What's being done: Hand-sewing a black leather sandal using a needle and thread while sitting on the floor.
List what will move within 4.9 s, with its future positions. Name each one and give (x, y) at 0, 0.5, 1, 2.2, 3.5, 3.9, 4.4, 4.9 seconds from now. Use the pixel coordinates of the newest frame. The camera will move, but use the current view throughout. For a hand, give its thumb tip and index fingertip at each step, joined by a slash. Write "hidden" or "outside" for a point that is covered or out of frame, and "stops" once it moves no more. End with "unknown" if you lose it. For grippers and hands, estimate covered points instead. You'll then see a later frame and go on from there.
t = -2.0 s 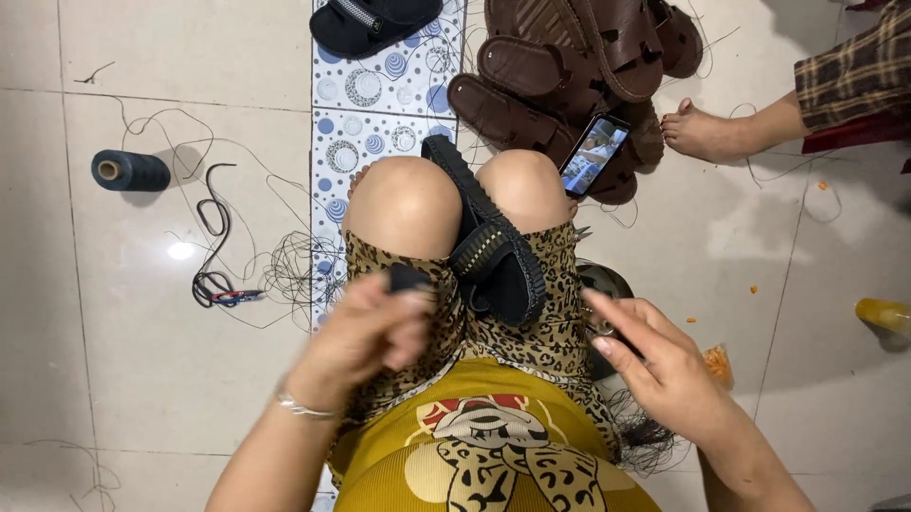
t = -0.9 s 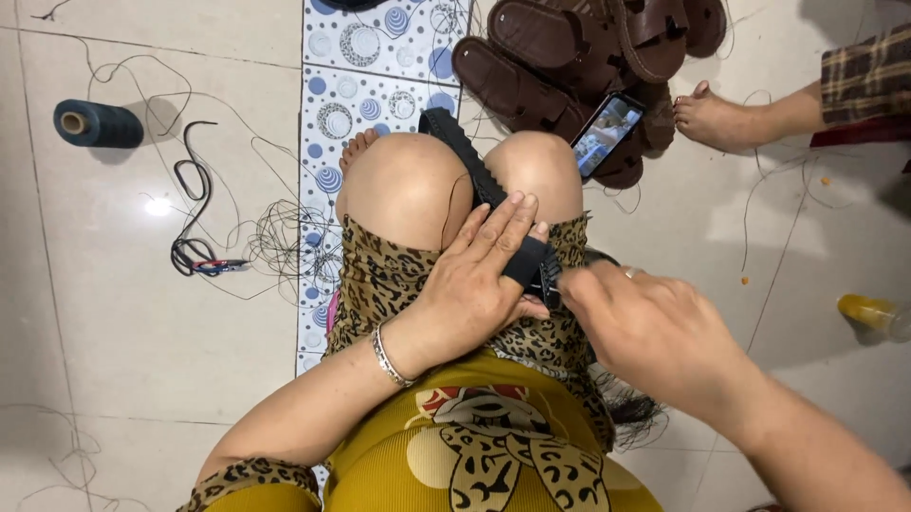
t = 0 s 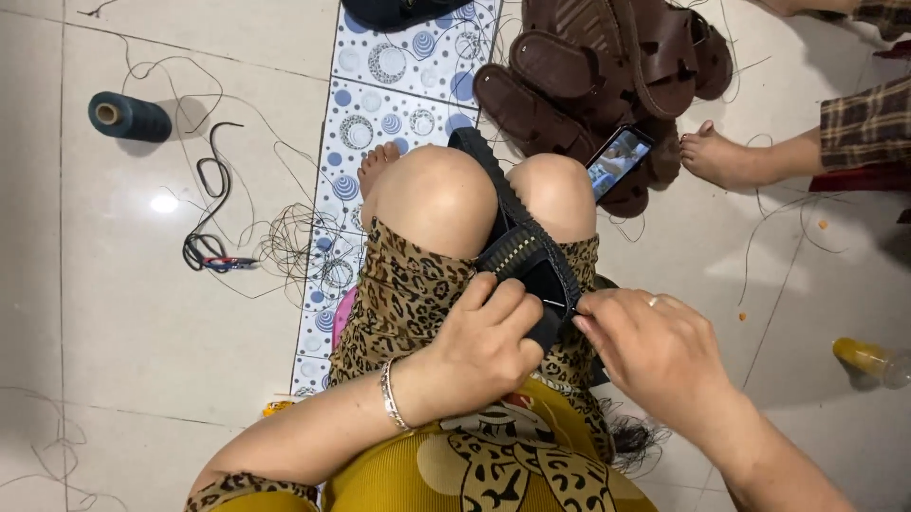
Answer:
sewing awl needle: (572, 310) (600, 319) (602, 323) (569, 315) (605, 332) (598, 330) (571, 322) hidden
black sewing thread: hidden hidden hidden hidden (548, 324) (543, 319) (548, 313) (592, 348)
left hand: (537, 346)/(520, 347) (552, 335)/(566, 308) (545, 330)/(559, 273) (530, 317)/(529, 249) (538, 341)/(552, 284) (548, 340)/(550, 275) (545, 335)/(562, 253) (565, 335)/(545, 323)
right hand: (584, 315)/(592, 303) (630, 338)/(605, 302) (627, 338)/(588, 298) (601, 318)/(577, 295) (619, 352)/(585, 317) (634, 352)/(594, 307) (586, 332)/(583, 316) (613, 340)/(605, 363)

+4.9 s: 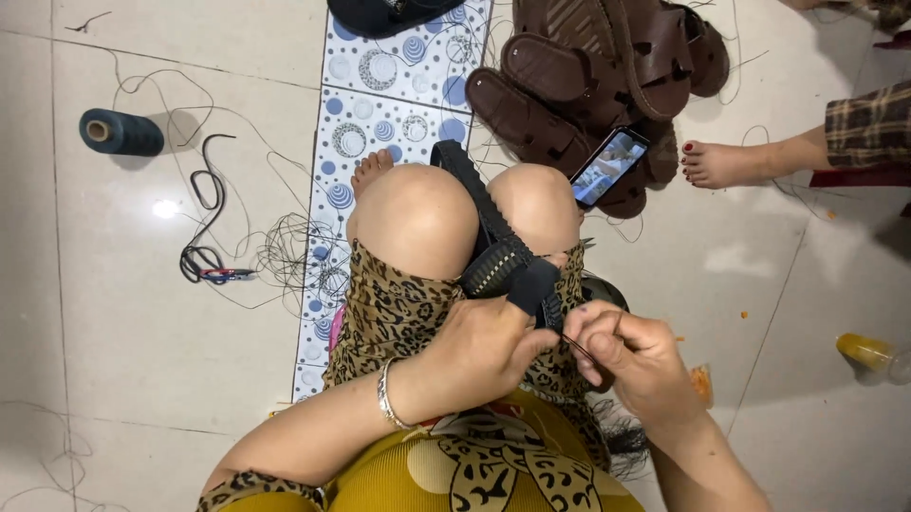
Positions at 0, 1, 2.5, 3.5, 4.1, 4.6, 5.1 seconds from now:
black sandal with studded strap: (498, 242) (494, 258) (492, 261) (511, 234) (505, 217) (499, 198) (500, 215)
sewing awl needle: hidden hidden hidden (657, 393) (591, 348) (594, 340) (559, 327)
black sewing thread: (575, 346) (575, 352) (551, 316) (346, 310) hidden hidden hidden
left hand: (547, 335)/(526, 324) (501, 309)/(510, 286) (446, 311)/(451, 273) (260, 274)/(278, 292) (531, 353)/(536, 270) (544, 334)/(546, 261) (495, 358)/(478, 359)
right hand: (595, 336)/(590, 359) (573, 365)/(578, 384) (646, 288)/(606, 346) (539, 351)/(565, 295) (588, 365)/(558, 333) (617, 362)/(572, 319) (570, 335)/(567, 311)

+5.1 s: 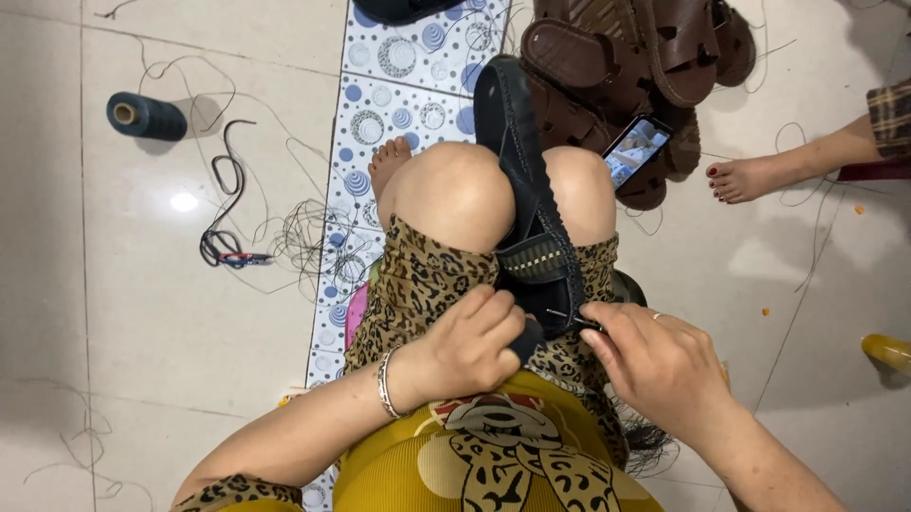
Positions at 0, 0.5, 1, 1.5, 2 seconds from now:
sewing awl needle: (584, 321) (586, 324) (627, 336) (679, 352) (679, 352)
black sewing thread: hidden hidden (593, 334) (584, 339) (550, 347)
left hand: (517, 350)/(499, 350) (544, 335)/(559, 307) (566, 342)/(576, 288) (547, 317)/(564, 303) (541, 361)/(560, 336)
right hand: (595, 330)/(594, 305) (617, 345)/(600, 305) (602, 336)/(586, 340) (594, 355)/(597, 380) (561, 350)/(562, 346)

